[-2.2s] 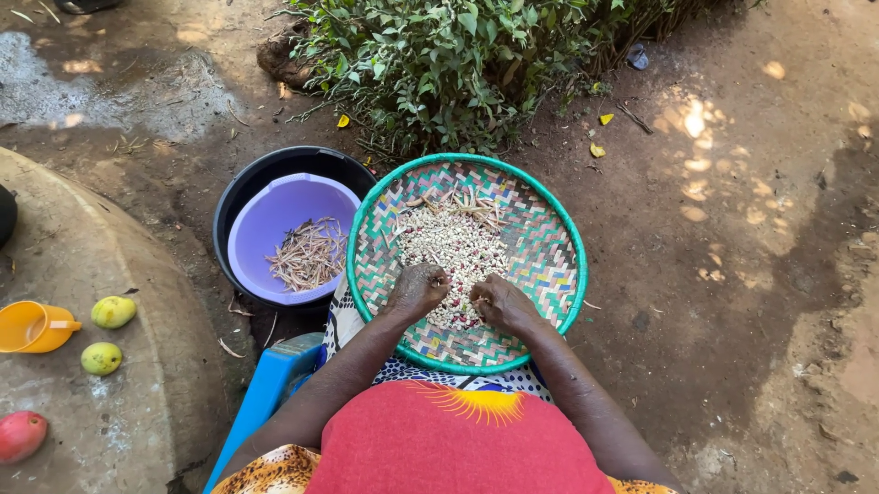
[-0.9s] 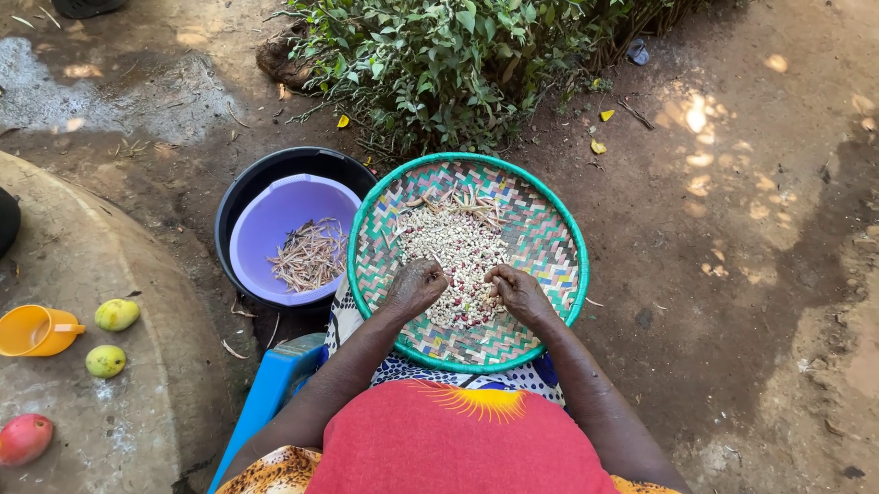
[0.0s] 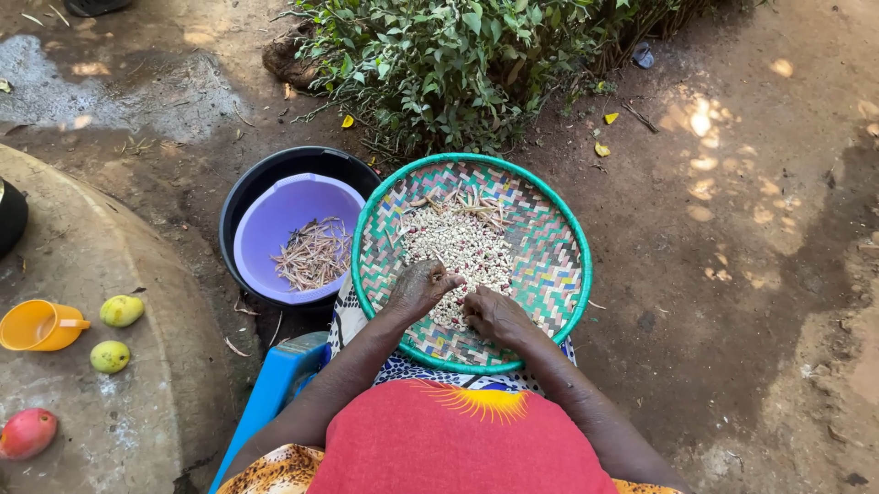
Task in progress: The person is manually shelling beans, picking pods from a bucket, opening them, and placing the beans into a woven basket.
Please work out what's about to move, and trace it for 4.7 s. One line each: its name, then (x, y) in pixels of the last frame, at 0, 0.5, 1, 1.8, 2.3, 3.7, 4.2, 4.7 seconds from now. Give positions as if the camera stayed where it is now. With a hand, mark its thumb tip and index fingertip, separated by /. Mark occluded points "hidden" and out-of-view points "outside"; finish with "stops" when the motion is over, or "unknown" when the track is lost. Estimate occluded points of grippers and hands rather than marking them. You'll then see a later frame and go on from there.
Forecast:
handful of empty bean husks: (446, 279) hidden hidden (459, 303) (451, 275) (348, 188) hidden hidden
left hand: (462, 279)/(441, 284) (443, 314)/(436, 309) (443, 312)/(437, 311) (472, 310)/(458, 315) (445, 252)/(463, 287) (347, 170)/(352, 180) (407, 236)/(397, 213) (430, 292)/(432, 272)
right hand: (466, 317)/(470, 315) (481, 305)/(467, 305) (460, 324)/(459, 320) (503, 284)/(503, 286) (505, 257)/(477, 264) (467, 313)/(472, 301) (468, 312)/(472, 303) (486, 220)/(502, 202)

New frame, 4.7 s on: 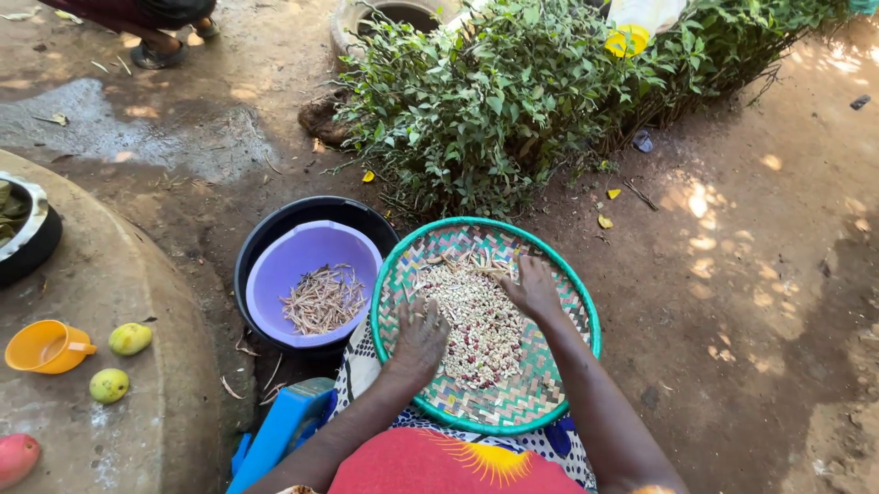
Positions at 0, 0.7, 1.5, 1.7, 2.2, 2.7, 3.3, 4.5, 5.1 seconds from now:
bunch of unshelled bean pods: (492, 266) (478, 341) (495, 342) stops
pale bean pod: hidden hidden hidden hidden (496, 323) (491, 324) (496, 315) (513, 328) (500, 320)
left hand: (440, 345)/(443, 325) (442, 352)/(438, 333) (440, 276)/(443, 257) (435, 284)/(430, 263) (485, 333)/(482, 327) (467, 314)/(470, 316) (492, 322)/(490, 322) (470, 353)/(460, 341) (492, 334)/(497, 330)
right hand: (499, 280)/(514, 263) (485, 348)/(476, 344) (488, 331)/(495, 317) (493, 334)/(507, 322) (503, 335)/(502, 323) (508, 325)/(502, 316) (498, 315)/(495, 303) (538, 311)/(530, 306) (497, 320)/(495, 320)

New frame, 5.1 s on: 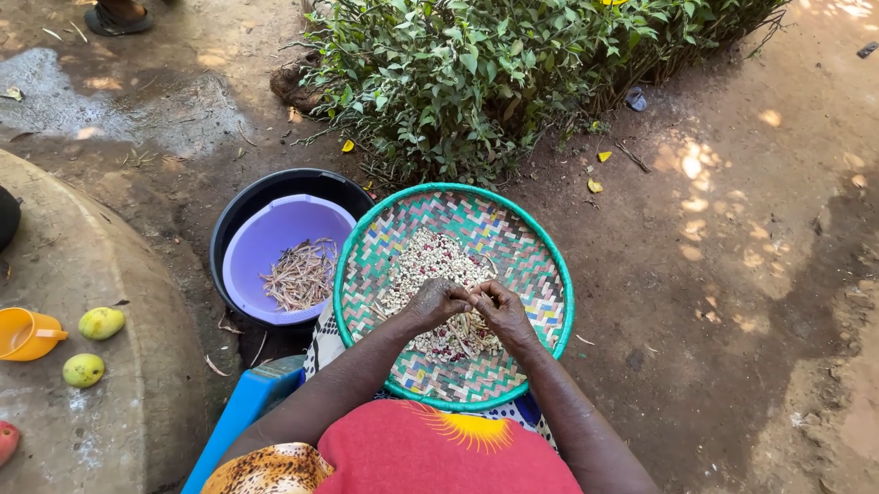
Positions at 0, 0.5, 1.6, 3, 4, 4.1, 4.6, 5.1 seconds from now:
left hand: (468, 309)/(472, 306) (459, 297)/(466, 297) (475, 304)/(470, 296) (482, 296)/(481, 289) (473, 300)/(477, 302) (473, 300)/(477, 303) (474, 297)/(475, 300) (471, 288)/(469, 294)
right hand: (469, 296)/(468, 296) (497, 280)/(491, 287) (474, 291)/(475, 287) (485, 285)/(483, 279) (478, 287)/(483, 296) (477, 287)/(482, 296) (477, 287)/(479, 297) (473, 287)/(476, 291)

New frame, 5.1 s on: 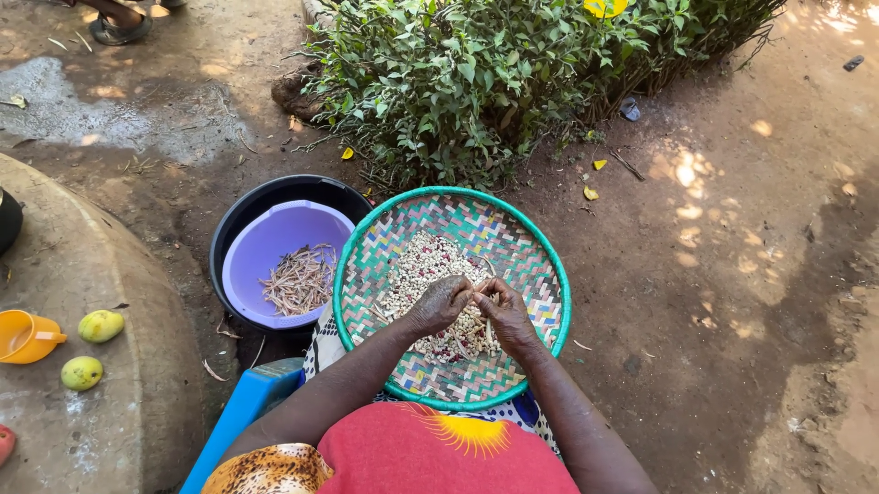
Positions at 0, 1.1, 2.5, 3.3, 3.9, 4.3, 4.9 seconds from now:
right hand: (472, 291)/(475, 294) (472, 289)/(474, 297) (490, 282)/(491, 286) (477, 286)/(475, 292) stops

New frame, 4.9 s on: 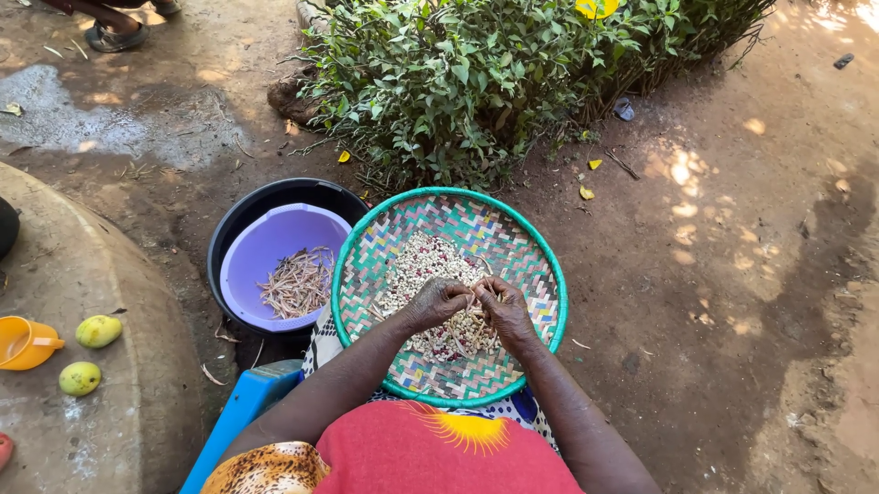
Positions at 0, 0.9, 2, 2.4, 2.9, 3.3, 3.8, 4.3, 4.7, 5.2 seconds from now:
left hand: (471, 302)/(474, 304) (466, 296)/(468, 299) (472, 293)/(463, 302) (471, 283)/(473, 298) (463, 295)/(471, 296) (472, 299)/(475, 292) (469, 296)/(471, 282) (470, 298)/(473, 285) (472, 299)/(472, 289) (466, 285)/(477, 269)
right hand: (476, 286)/(473, 290) (468, 292)/(468, 288) (473, 292)/(473, 293) (474, 286)/(474, 288) (476, 279)/(474, 284) (490, 272)/(490, 280) (483, 279)/(487, 275) stops

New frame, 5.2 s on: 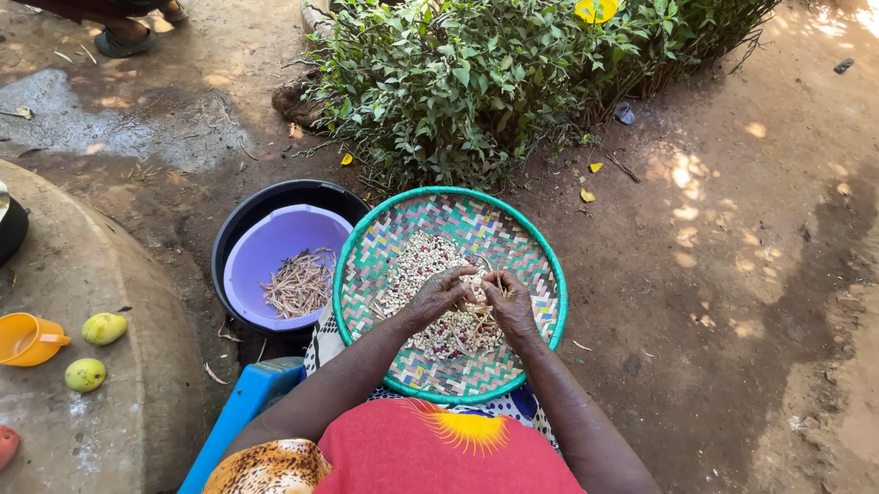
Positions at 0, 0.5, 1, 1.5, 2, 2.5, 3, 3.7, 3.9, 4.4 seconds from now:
left hand: (467, 284)/(478, 269) (472, 305)/(475, 299) (478, 297)/(479, 292) (478, 300)/(483, 298) (475, 301)/(475, 301) (473, 296)/(475, 296) (472, 293)/(472, 293) (478, 287)/(473, 292) (474, 288)/(475, 292) (473, 297)/(478, 294)
right hand: (481, 280)/(483, 279) (504, 269)/(511, 286) (491, 274)/(494, 283) (482, 281)/(484, 289) (479, 281)/(481, 292) (475, 286)/(480, 293) (475, 286)/(478, 300) (481, 282)/(480, 292) stops

